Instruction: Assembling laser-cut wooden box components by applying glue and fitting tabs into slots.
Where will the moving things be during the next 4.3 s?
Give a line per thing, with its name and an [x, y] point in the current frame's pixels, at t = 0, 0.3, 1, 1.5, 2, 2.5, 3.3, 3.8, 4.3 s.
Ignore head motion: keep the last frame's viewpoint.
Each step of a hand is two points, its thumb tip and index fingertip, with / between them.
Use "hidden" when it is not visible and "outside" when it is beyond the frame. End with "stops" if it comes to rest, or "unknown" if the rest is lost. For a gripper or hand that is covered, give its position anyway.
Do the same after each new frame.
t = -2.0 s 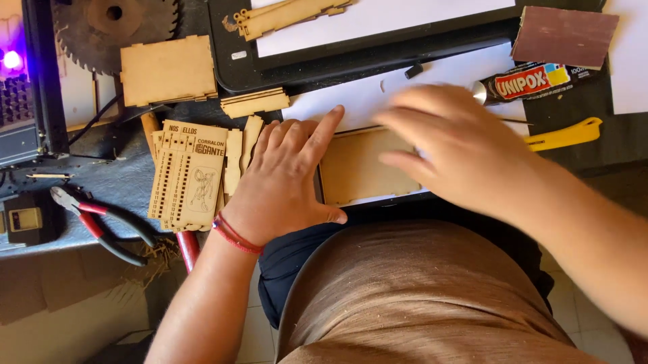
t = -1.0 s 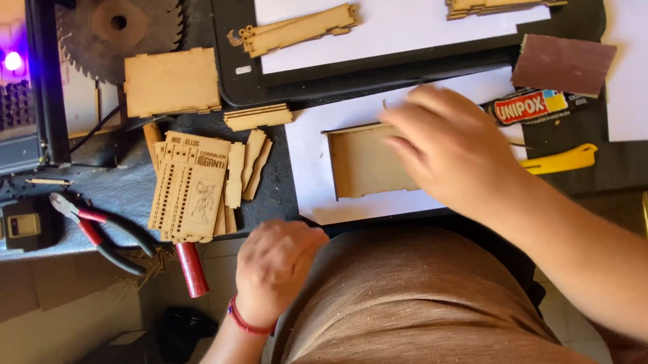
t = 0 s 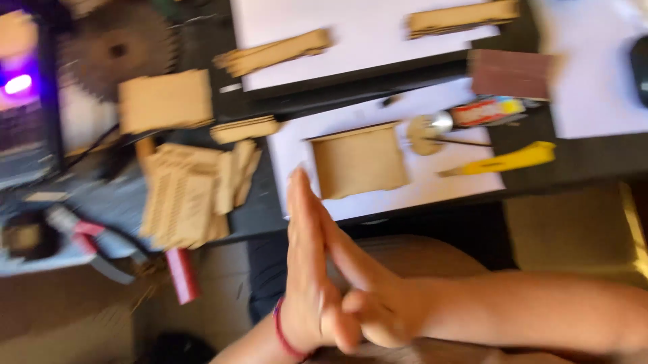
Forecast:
thin wooden glue applicator stick: [459, 143] [459, 143] [454, 142] [454, 143] [449, 141] [459, 151] [509, 133] [496, 152] [504, 144]
left hand: [342, 344]/[298, 191] [311, 211]/[309, 189] [418, 163]/[462, 102] [416, 158]/[445, 78] [414, 162]/[437, 80] [390, 171]/[391, 75] [176, 225]/[178, 233] [212, 213]/[201, 215] [135, 216]/[132, 206]
right hand: [359, 305]/[310, 205] [440, 190]/[438, 192] [468, 143]/[470, 147] [462, 146]/[471, 160] [474, 149]/[460, 145] [471, 148]/[461, 149] [523, 153]/[524, 181] [507, 159]/[494, 168] [520, 158]/[498, 166]

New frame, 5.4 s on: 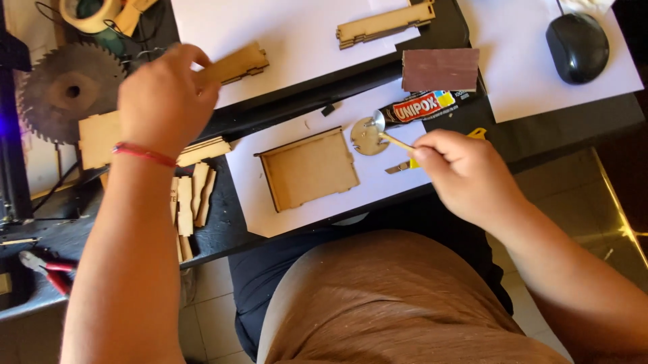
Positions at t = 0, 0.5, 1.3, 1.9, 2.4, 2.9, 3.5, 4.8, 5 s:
thin wooden glue applicator stick: [405, 147] [385, 139] [396, 141] [434, 102] [395, 136] [399, 137] [386, 144] [340, 244] [341, 239]
notched wooden side panel with ring end: [223, 69] [191, 240] [271, 256] [299, 239] [279, 268] [285, 270] [287, 272] [302, 277] [303, 279]
left hand: [206, 83]/[203, 72] [163, 258]/[180, 245] [265, 259]/[273, 255] [290, 249]/[292, 259] [268, 275]/[276, 278] [275, 276]/[283, 279] [277, 277]/[283, 281] [296, 285]/[298, 289] [296, 286]/[298, 289]
right hand: [418, 152]/[412, 164] [394, 144]/[395, 146] [405, 134]/[403, 161] [454, 105]/[443, 139] [397, 151]/[405, 148] [411, 137]/[410, 159] [398, 142]/[406, 160] [344, 246]/[352, 246] [346, 239]/[355, 239]

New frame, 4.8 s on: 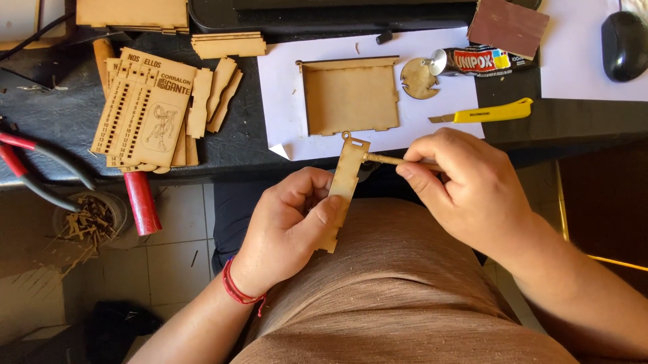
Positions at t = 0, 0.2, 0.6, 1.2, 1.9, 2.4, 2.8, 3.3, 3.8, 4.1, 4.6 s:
thin wooden glue applicator stick: [397, 162] [400, 157] [399, 161] [399, 161] [402, 175] [408, 171] [397, 183] [393, 189] [391, 198] [400, 191] [410, 180]
notched wooden side panel with ring end: [342, 193] [343, 195] [345, 198] [345, 205] [348, 200] [348, 195] [352, 194] [355, 191] [355, 192] [354, 191] [358, 188]
left hand: [338, 197]/[337, 203] [339, 198]/[338, 204] [341, 201]/[341, 208] [340, 207]/[345, 209] [343, 205]/[344, 208] [343, 199]/[345, 200] [347, 200]/[350, 200] [342, 195]/[355, 195] stops
right hand: [400, 165]/[412, 165] [405, 158]/[417, 158] [404, 160]/[418, 164] [411, 161]/[411, 171] [403, 175]/[412, 172] [425, 177]/[428, 170] [401, 184]/[412, 180] [400, 187]/[409, 187] [399, 197]/[410, 197] [407, 193]/[426, 196] [415, 182]/[428, 180]

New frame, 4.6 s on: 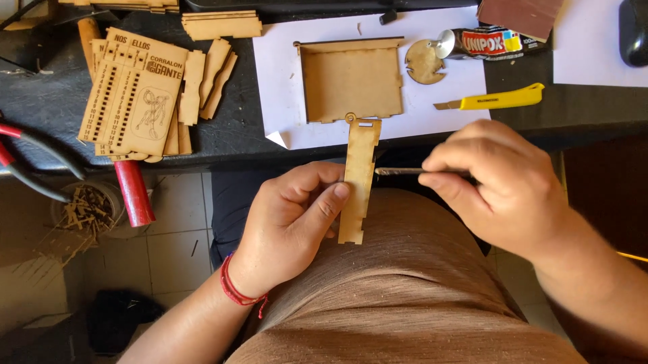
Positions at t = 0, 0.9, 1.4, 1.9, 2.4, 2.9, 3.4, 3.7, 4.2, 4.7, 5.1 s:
thin wooden glue applicator stick: [413, 171] [402, 209] [402, 193] [395, 204] [392, 205] [396, 189] [392, 216] [389, 231] [395, 229] [392, 226] [397, 229]
notched wooden side panel with ring end: [358, 180] [364, 178] [366, 178] [365, 185] [354, 181] [361, 183] [355, 177] [355, 174] [356, 166] [356, 167] [360, 170]
left hand: [344, 187]/[357, 188] [351, 179]/[363, 183] [352, 181]/[364, 183] [353, 182]/[363, 187] [341, 180]/[349, 188] [350, 185]/[358, 189] [343, 178]/[348, 189] [344, 175]/[350, 184] [345, 174]/[349, 181] stops
right hand: [418, 173]/[433, 171] [413, 207]/[419, 204] [413, 193]/[421, 191] [404, 209]/[408, 202] [402, 210]/[411, 206] [406, 190]/[416, 183] [400, 221]/[410, 217] [405, 229]/[404, 226] [410, 230]/[414, 227] [402, 223]/[412, 222] [413, 233]/[420, 223]

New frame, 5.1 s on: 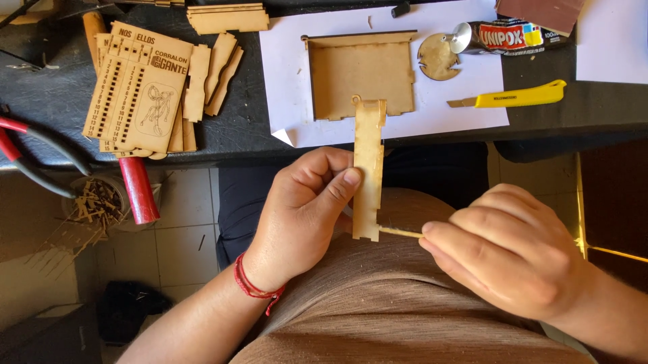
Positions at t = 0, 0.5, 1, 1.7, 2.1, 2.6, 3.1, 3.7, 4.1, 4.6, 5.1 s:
thin wooden glue applicator stick: [407, 234] [404, 232] [401, 239] [405, 242] [405, 238] [412, 252] [406, 244] [406, 251] [404, 254] [404, 248] [436, 227]
notched wooden side panel with ring end: [369, 170] [370, 170] [371, 168] [374, 171] [376, 173] [385, 193] [385, 198] [393, 203] stops
left hand: [356, 170]/[359, 183] [359, 173]/[361, 183] [358, 172]/[362, 182] [363, 175]/[367, 182] [363, 175]/[369, 184] [372, 193]/[384, 196] [377, 198]/[391, 200] [386, 202]/[402, 202] [379, 201]/[394, 205] [383, 201]/[399, 202] [382, 204]/[398, 208]
right hand: [424, 238]/[432, 228] [412, 232]/[429, 227] [412, 236]/[432, 241] [411, 245]/[425, 235] [418, 241]/[423, 236] [420, 260]/[428, 245] [412, 247]/[425, 240] [412, 256]/[422, 250] [408, 260]/[422, 255] [409, 250]/[425, 243] [445, 234]/[460, 229]

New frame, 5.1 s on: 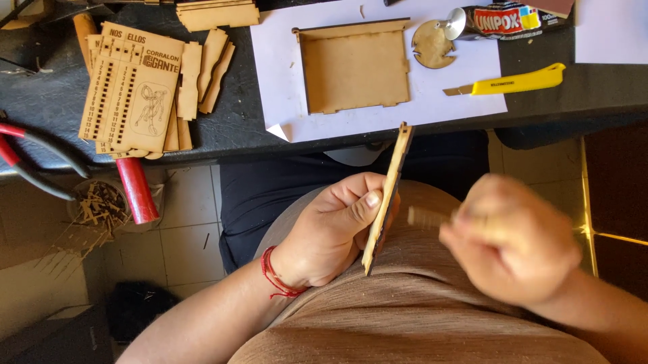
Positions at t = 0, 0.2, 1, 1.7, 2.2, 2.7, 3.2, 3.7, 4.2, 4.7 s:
thin wooden glue applicator stick: [433, 218] [427, 184] [426, 187] [429, 180] [434, 201] [435, 196] [442, 190] [449, 186] [450, 184] [510, 73]
notched wooden side panel with ring end: [387, 198] [386, 209] [392, 217] [393, 213] [393, 218] [390, 217] [398, 221] [394, 218] [392, 216] [345, 184]
left hand: [378, 197]/[396, 200] [381, 206]/[399, 208] [386, 213]/[401, 217] [390, 208]/[400, 218] [390, 215]/[404, 218] [387, 215]/[400, 224] [396, 216]/[407, 223] [390, 213]/[403, 221] [388, 211]/[403, 216] [337, 190]/[346, 186]
right hand: [443, 225]/[457, 219] [429, 189]/[447, 189] [442, 192]/[443, 194] [442, 181]/[452, 187] [440, 206]/[451, 202] [440, 204]/[457, 203] [454, 191]/[465, 192] [460, 188]/[469, 190] [463, 184]/[471, 187] [504, 75]/[509, 74]

